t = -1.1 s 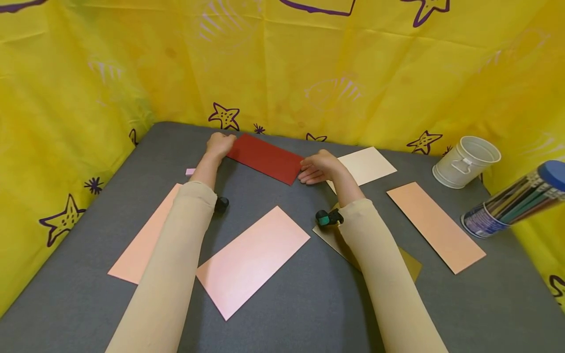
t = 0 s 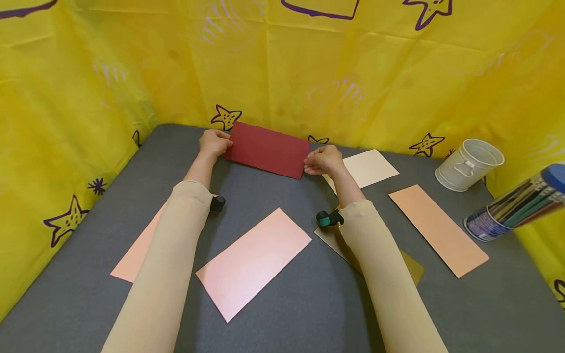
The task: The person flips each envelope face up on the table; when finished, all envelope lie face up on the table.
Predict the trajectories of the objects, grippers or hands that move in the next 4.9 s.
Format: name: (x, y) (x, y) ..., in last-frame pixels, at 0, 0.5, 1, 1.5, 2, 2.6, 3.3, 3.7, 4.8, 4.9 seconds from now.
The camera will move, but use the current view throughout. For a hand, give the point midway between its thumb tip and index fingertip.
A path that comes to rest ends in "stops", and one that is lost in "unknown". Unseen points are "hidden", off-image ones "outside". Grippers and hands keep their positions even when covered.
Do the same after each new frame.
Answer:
right hand: (301, 160) (303, 159) (303, 152) (302, 146) (299, 149) (299, 152) (297, 158) (299, 156) (289, 158) (284, 160)

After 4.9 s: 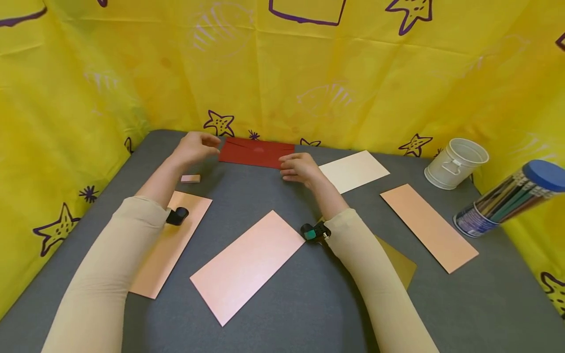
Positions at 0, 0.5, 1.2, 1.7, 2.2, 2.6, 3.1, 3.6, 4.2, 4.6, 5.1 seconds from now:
peach-pink envelope: (162, 241) (162, 241) (162, 241) (161, 242) (163, 243) (162, 243) (160, 237) (182, 224) (223, 191) (251, 166) (266, 151)
left hand: (215, 146) (188, 158) (169, 188) (173, 193) (175, 195) (171, 197) (168, 188) (184, 173) (212, 164) (216, 169) (217, 164)
right hand: (276, 162) (239, 177) (212, 199) (200, 209) (202, 205) (202, 204) (204, 200) (223, 188) (261, 165) (289, 151) (305, 142)

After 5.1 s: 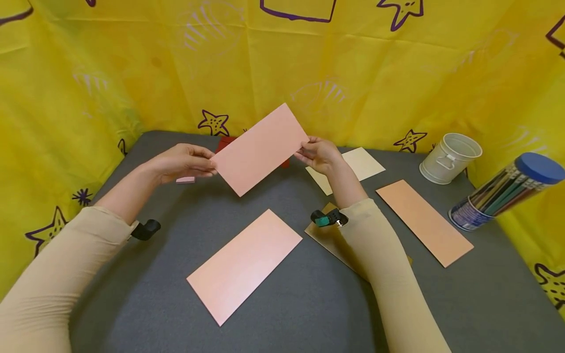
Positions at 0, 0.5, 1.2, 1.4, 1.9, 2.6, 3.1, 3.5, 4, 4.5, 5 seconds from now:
peach-pink envelope: (260, 150) (262, 143) (263, 147) (261, 157) (260, 159) (254, 170) (250, 176) (247, 178) stops
left hand: (211, 164) (212, 156) (209, 149) (209, 154) (210, 160) (210, 169) (206, 180) (202, 185) (203, 185) (203, 186) (212, 173)
right hand: (299, 140) (303, 139) (304, 138) (301, 144) (299, 150) (291, 158) (287, 167) (284, 171) stops

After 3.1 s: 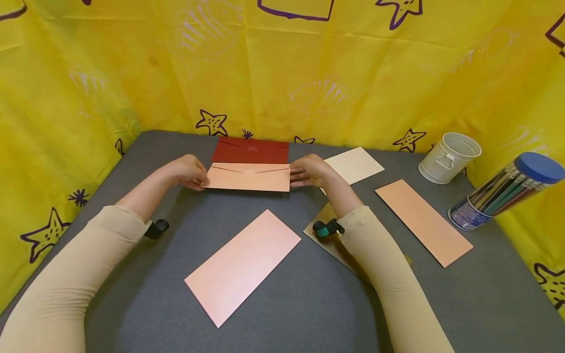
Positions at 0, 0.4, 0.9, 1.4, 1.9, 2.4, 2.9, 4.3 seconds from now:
left hand: (204, 181) (199, 185) (200, 186) (201, 186) (210, 173) (246, 191) (260, 216) (252, 231)
right hand: (286, 167) (282, 171) (282, 173) (282, 173) (284, 171) (279, 182) (276, 208) (275, 222)

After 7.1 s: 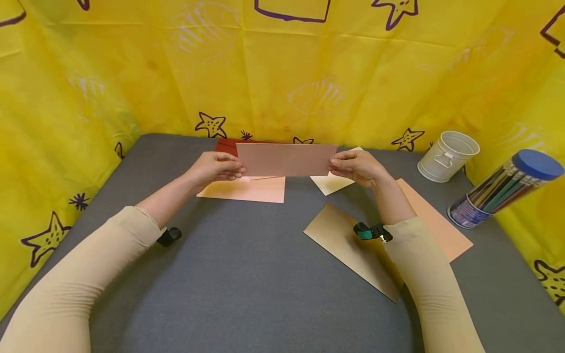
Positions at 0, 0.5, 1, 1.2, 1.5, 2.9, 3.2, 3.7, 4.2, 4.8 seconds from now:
light pink envelope: (287, 160) (284, 163) (284, 174) (282, 174) (276, 175) (235, 219) (233, 224) stops
left hand: (237, 164) (234, 163) (233, 167) (233, 163) (232, 162) (191, 198) (192, 201) (192, 202) (193, 200) (219, 179)
right hand: (330, 161) (330, 162) (324, 164) (324, 162) (319, 164) (279, 200) (278, 208) (277, 208) (276, 207) (287, 191)

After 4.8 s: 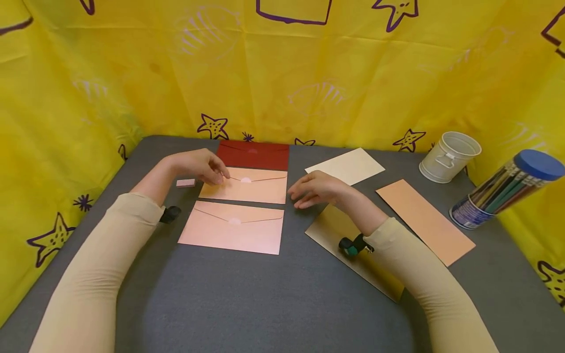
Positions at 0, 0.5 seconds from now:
left hand: (221, 180) (269, 151)
right hand: (289, 192) (319, 161)

